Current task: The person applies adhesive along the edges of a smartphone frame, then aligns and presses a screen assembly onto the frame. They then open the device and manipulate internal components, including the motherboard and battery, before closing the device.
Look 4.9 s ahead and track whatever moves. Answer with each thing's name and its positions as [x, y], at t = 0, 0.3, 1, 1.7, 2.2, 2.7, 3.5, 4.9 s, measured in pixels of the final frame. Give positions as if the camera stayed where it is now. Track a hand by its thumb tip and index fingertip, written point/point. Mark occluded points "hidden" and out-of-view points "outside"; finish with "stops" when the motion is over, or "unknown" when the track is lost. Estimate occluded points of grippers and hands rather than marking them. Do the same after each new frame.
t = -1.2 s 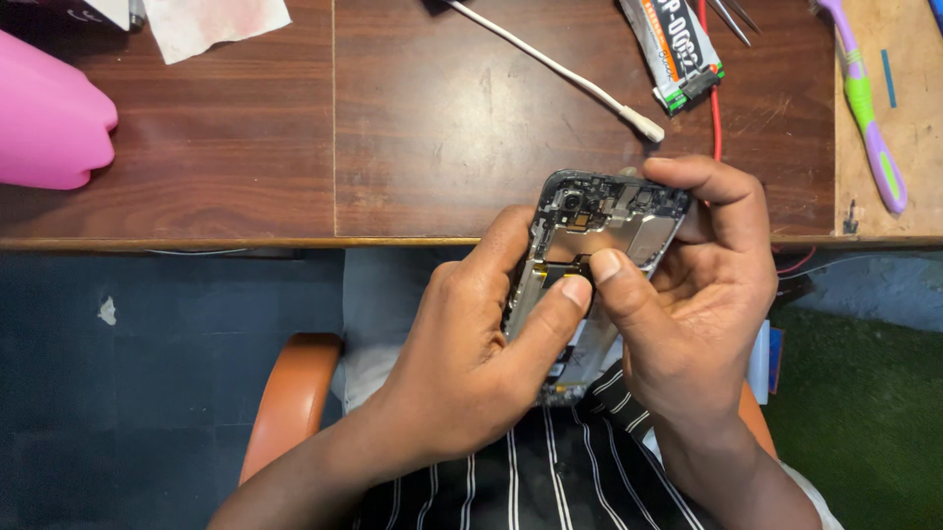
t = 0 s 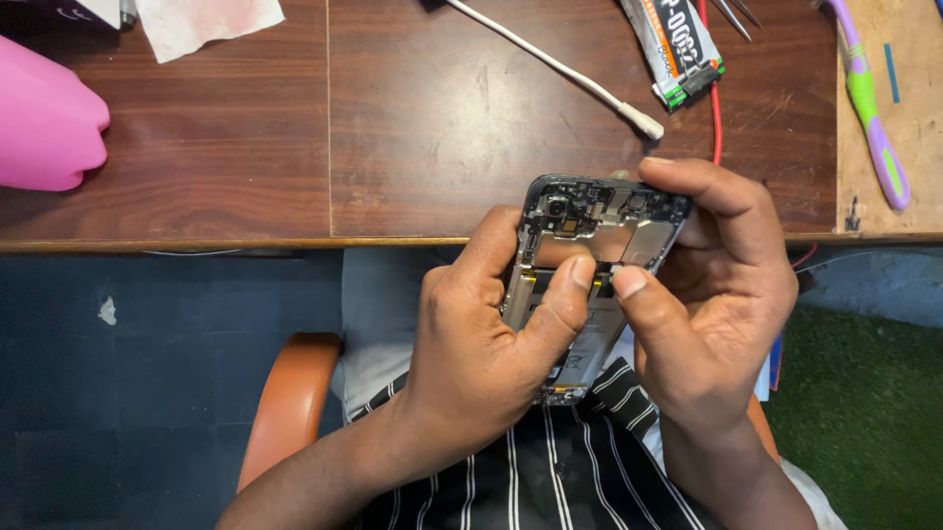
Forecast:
opened smartphone with exposed battery and motherboard: [581, 286] [576, 227] [581, 45] [571, 34] [559, 17] [574, 31] [585, 43] [608, 51]
left hand: [585, 266]/[577, 239] [577, 190]/[573, 174] outside outside outside outside outside outside
right hand: [620, 264]/[659, 182] [612, 189]/[639, 104] outside [620, 98]/outside [616, 77]/outside [637, 28]/[643, 2] [670, 1]/[661, 28] [692, 26]/[697, 13]

